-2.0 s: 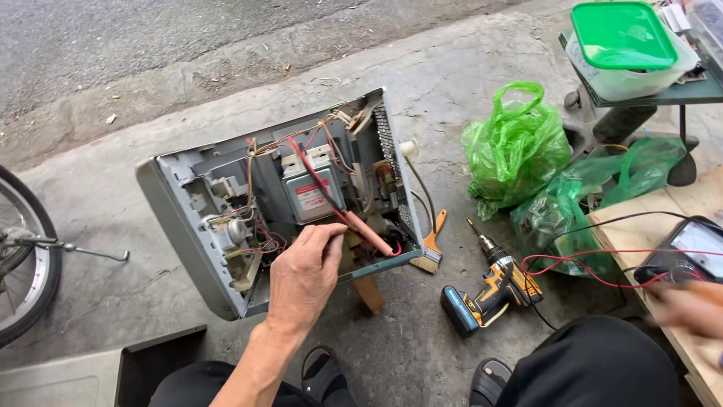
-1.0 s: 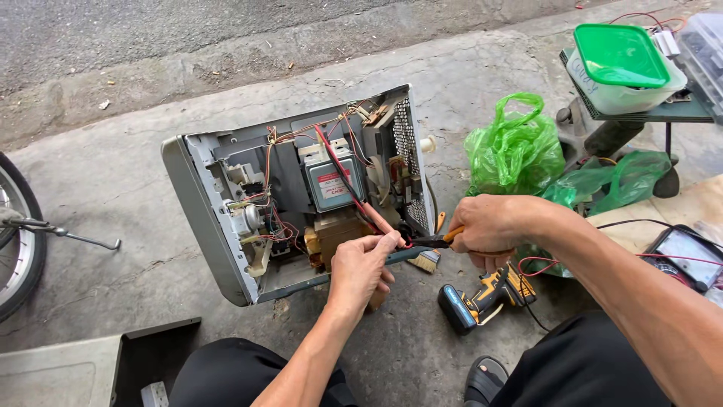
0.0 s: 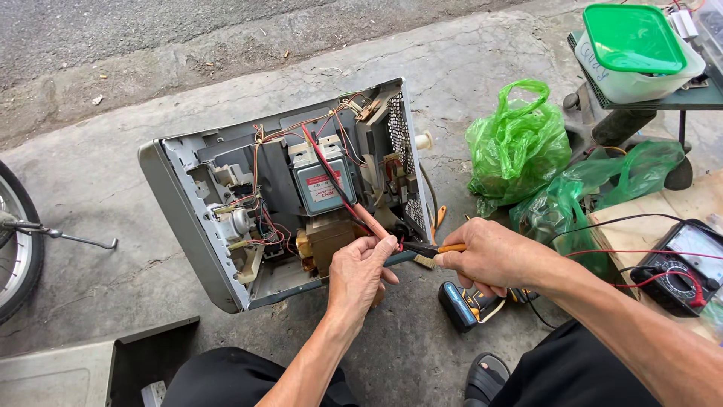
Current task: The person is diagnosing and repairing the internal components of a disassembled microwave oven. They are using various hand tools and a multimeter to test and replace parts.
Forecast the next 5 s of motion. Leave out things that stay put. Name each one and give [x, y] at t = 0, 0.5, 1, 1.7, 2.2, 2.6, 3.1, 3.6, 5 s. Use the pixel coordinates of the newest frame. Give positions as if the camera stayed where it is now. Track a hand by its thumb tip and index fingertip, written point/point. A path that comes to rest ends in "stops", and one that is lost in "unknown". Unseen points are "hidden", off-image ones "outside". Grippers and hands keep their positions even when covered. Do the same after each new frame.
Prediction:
orange-handled long-nose pliers: [438, 251] [435, 254] [436, 256] [437, 261] [445, 262] [462, 272] [440, 243] [428, 243] [423, 242]
left hand: [395, 242]/[395, 246] [394, 242]/[393, 244] [393, 237]/[393, 239] [392, 239]/[392, 242] [396, 233]/[394, 237] [386, 237]/[390, 240] [348, 248]/[349, 247] [361, 221]/[354, 198] [340, 245]/[341, 234]
right hand: [440, 264]/[451, 284] [433, 271]/[449, 293] [429, 265]/[441, 292] [428, 267]/[439, 293] [444, 274]/[445, 295] [463, 284]/[461, 305] [420, 259]/[414, 250] [416, 259]/[411, 248] [408, 259]/[401, 245]

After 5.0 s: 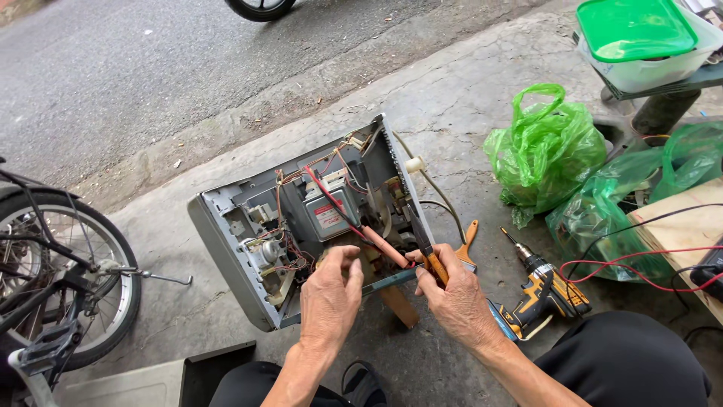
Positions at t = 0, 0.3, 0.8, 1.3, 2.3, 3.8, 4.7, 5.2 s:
orange-handled long-nose pliers: [432, 256] [426, 255] [420, 256] [416, 256] [406, 252] [423, 250] [421, 253] [413, 251]
left hand: [355, 264]/[356, 254] [366, 256]/[366, 227] [365, 254]/[369, 234] [369, 276]/[365, 243] [367, 236]/[374, 246] [365, 232]/[373, 240] [369, 233]/[369, 231] [378, 235]/[369, 231]
right hand: [419, 272]/[411, 260] [412, 273]/[413, 265] [407, 275]/[406, 265] [402, 271]/[400, 262] [396, 263]/[394, 254] [411, 263]/[410, 253] [415, 267]/[415, 260] [414, 266]/[410, 260]

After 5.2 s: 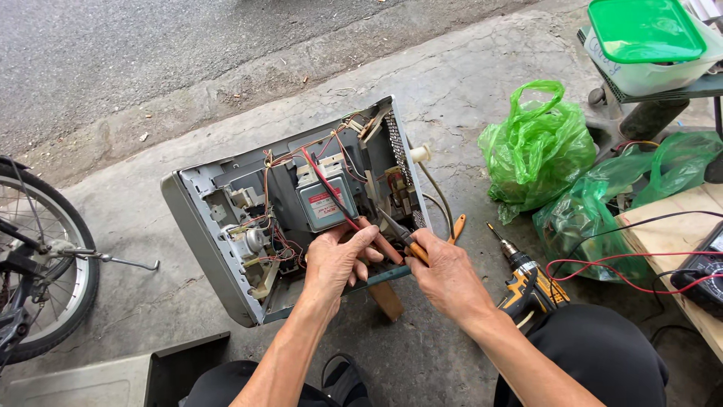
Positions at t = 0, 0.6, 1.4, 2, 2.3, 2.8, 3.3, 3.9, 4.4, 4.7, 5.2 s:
orange-handled long-nose pliers: [411, 245] [436, 247] [423, 258] [401, 297] [401, 284] [396, 261] [395, 267] [387, 278] [387, 275] [388, 276] [444, 254]
pink sleeved fuse with red wire: [383, 243] [380, 242] [379, 243] [379, 244] [376, 245] [370, 241] [371, 241] [368, 241] [369, 242] [370, 243] [375, 246]
left hand: [376, 227]/[364, 222] [370, 233]/[365, 221] [367, 229]/[372, 227] [373, 230]/[371, 223] [371, 235]/[371, 224] [370, 236]/[368, 233] [360, 227]/[365, 238] stops
right hand: [411, 261]/[408, 254] [420, 263]/[415, 255] [413, 275]/[414, 262] [414, 303]/[401, 288] [409, 289]/[397, 278] [390, 273]/[379, 250] [386, 272]/[378, 251] [378, 286]/[376, 271] [381, 283]/[375, 267] [392, 286]/[375, 264] [430, 261]/[419, 252]

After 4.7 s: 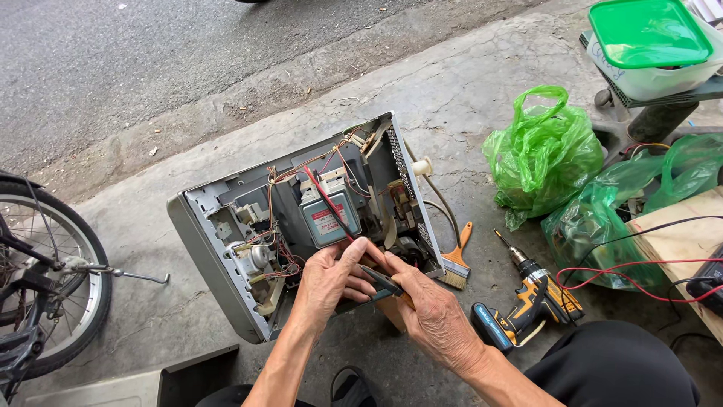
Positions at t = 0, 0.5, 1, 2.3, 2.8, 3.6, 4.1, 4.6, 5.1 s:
orange-handled long-nose pliers: [398, 291] [454, 268] [396, 311] [413, 310] [449, 285] [424, 273] [425, 271] [446, 278] [424, 264]
pink sleeved fuse with red wire: [378, 258] [383, 261] [383, 261] [387, 266] [387, 269] [380, 269] [383, 267] [384, 267] [390, 268]
left hand: [365, 242]/[372, 252] [365, 242]/[372, 249] [369, 243]/[374, 248] [377, 254]/[379, 255] stops
right hand: [402, 300]/[384, 279] [440, 275]/[429, 266] [415, 314]/[402, 299] [413, 323]/[399, 305] [435, 285]/[433, 277] [428, 294]/[422, 279] [429, 286]/[422, 278] [435, 292]/[420, 269] [424, 276]/[413, 246]

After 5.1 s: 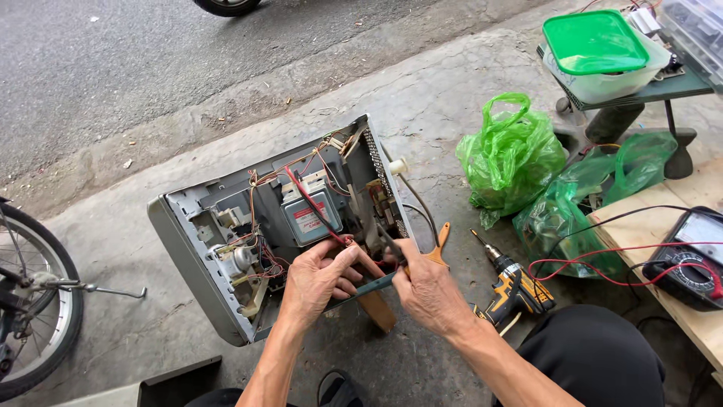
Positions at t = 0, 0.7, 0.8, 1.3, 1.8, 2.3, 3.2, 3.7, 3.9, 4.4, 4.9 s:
orange-handled long-nose pliers: [400, 257] [404, 252] [399, 261] [386, 279] [380, 274] [419, 253] [640, 297] outside outside outside outside
pink sleeved fuse with red wire: [368, 262] [366, 261] [366, 262] [362, 257] [360, 255] [360, 257] [353, 249] hidden hidden hidden hidden
left hand: [354, 248]/[360, 248] [353, 250]/[358, 248] [354, 250]/[359, 248] [350, 257]/[346, 240] [353, 251]/[357, 253] [352, 246]/[352, 243] [344, 234]/[335, 242] [600, 211]/[587, 211] outside outside outside
right hand: [401, 269]/[389, 240] [403, 261]/[392, 245] [397, 265]/[386, 249] [386, 283]/[372, 256] [379, 286]/[365, 257] [410, 265]/[397, 237] [612, 259]/[601, 239] outside outside outside outside

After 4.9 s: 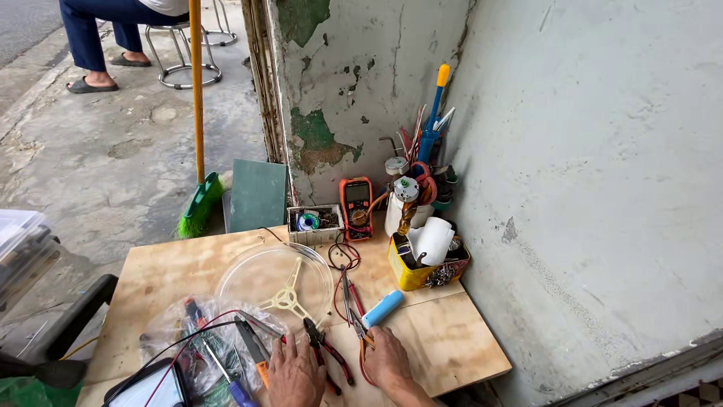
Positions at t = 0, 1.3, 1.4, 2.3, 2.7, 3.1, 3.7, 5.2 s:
orange-handled long-nose pliers: [360, 331] [368, 304] stops
round metal motor on amber handle: [407, 191] [407, 191] [407, 191] [423, 199] [434, 205] [435, 201] [439, 207] [450, 202]
curved white plastic piece: [433, 241] [436, 239] [433, 239] [429, 226] stops
left hand: [324, 368]/[304, 336] [415, 285]/[402, 257] [415, 287]/[402, 259] [437, 295]/[406, 255] [438, 298]/[408, 258] [438, 302]/[408, 262] [409, 283]/[373, 254] [437, 295]/[424, 263]
right hand: [372, 348]/[367, 340] [447, 245]/[439, 228] [446, 247]/[438, 229] [426, 214]/[416, 189] [439, 218]/[433, 197] [427, 219]/[423, 205] [400, 223]/[414, 215] [437, 209]/[454, 195]

